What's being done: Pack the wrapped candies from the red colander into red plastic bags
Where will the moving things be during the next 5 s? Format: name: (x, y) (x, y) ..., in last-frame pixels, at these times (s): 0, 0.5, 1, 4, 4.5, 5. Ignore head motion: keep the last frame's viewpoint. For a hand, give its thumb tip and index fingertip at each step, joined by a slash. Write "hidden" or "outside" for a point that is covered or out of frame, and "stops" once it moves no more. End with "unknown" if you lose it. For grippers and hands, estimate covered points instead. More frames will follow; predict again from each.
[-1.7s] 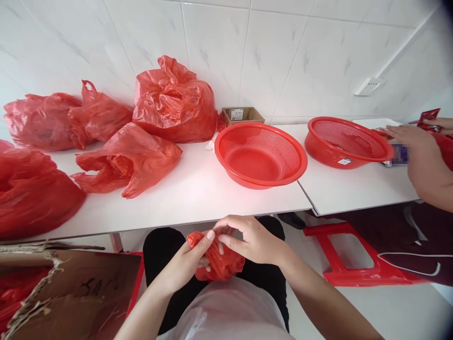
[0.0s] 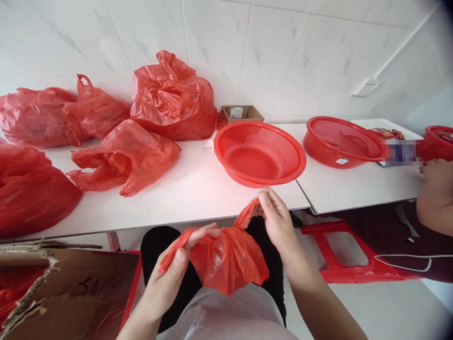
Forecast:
filled red plastic bag: (226, 257) (229, 266) (221, 239) hidden hidden hidden
left hand: (187, 246)/(209, 231) (221, 237)/(228, 242) (215, 245)/(220, 239) unknown
right hand: (259, 196)/(256, 207) (218, 223)/(213, 208) (228, 237)/(224, 227) (231, 210)/(230, 210) (232, 210)/(230, 210) (239, 211)/(235, 213)

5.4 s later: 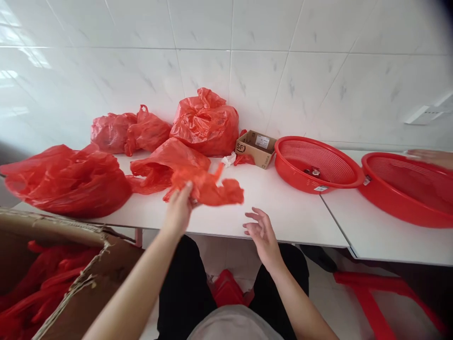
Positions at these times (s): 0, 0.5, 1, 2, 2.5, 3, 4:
red plastic bag: (207, 187) (250, 213) (238, 243) (232, 210) (242, 218) (231, 226) (236, 242)
red plastic colander: (317, 166) (317, 166) (317, 166) (317, 166) (317, 166) (317, 166) (331, 201)
left hand: (192, 181)/(198, 182) (203, 223)/(202, 221) (227, 221)/(226, 220) (211, 220)/(217, 213) (194, 219)/(188, 219) (199, 216)/(203, 215) (205, 233)/(205, 226)
right hand: (250, 224)/(250, 212) (280, 216)/(284, 214) (269, 225)/(271, 224) (242, 232)/(246, 206) (288, 211)/(293, 202) (268, 237)/(256, 229) (296, 222)/(293, 208)

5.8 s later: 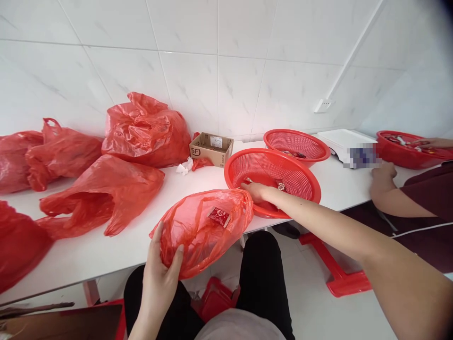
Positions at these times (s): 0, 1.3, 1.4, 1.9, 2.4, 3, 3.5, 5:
red plastic bag: (204, 229) (188, 234) (188, 233) (187, 228) (196, 229) (197, 223) (200, 221) (196, 218)
gold and red wrapped candy: hidden (277, 204) (277, 204) (277, 204) (277, 204) (277, 204) (273, 200) (196, 215)
dark wrapped candy: hidden (270, 193) (270, 193) (270, 193) (270, 193) hidden hidden (212, 203)
left hand: (182, 241)/(161, 221) (169, 242)/(140, 224) (169, 242)/(140, 223) (173, 240)/(147, 219) (167, 242)/(146, 226) (168, 229)/(150, 214) (177, 227)/(162, 210) (168, 222)/(163, 219)

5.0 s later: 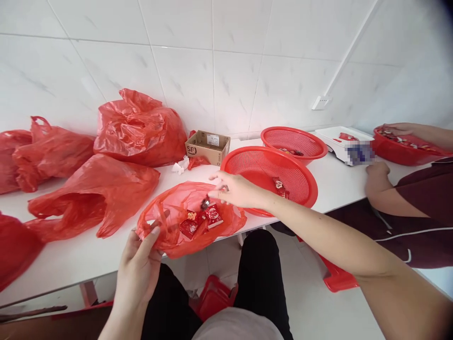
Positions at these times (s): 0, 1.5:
red plastic bag: (190, 219) (190, 229)
dark wrapped candy: (205, 203) (202, 221)
red wrapped candy: (278, 184) (275, 200)
left hand: (160, 224)/(156, 221) (159, 252)/(164, 242)
right hand: (214, 188)/(214, 181) (278, 210)/(275, 204)

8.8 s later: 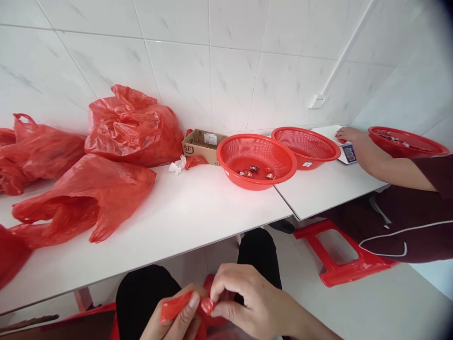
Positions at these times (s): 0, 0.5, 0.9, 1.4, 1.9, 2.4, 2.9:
red plastic bag: (202, 310) (210, 294) (219, 303) (220, 276) (225, 319) (209, 272) (204, 305)
right hand: (213, 312)/(211, 312) (213, 271)/(197, 263) (218, 270)/(229, 285) (245, 226)/(251, 240) (207, 276)/(198, 263) (217, 290)/(206, 279) (207, 306)/(204, 308)

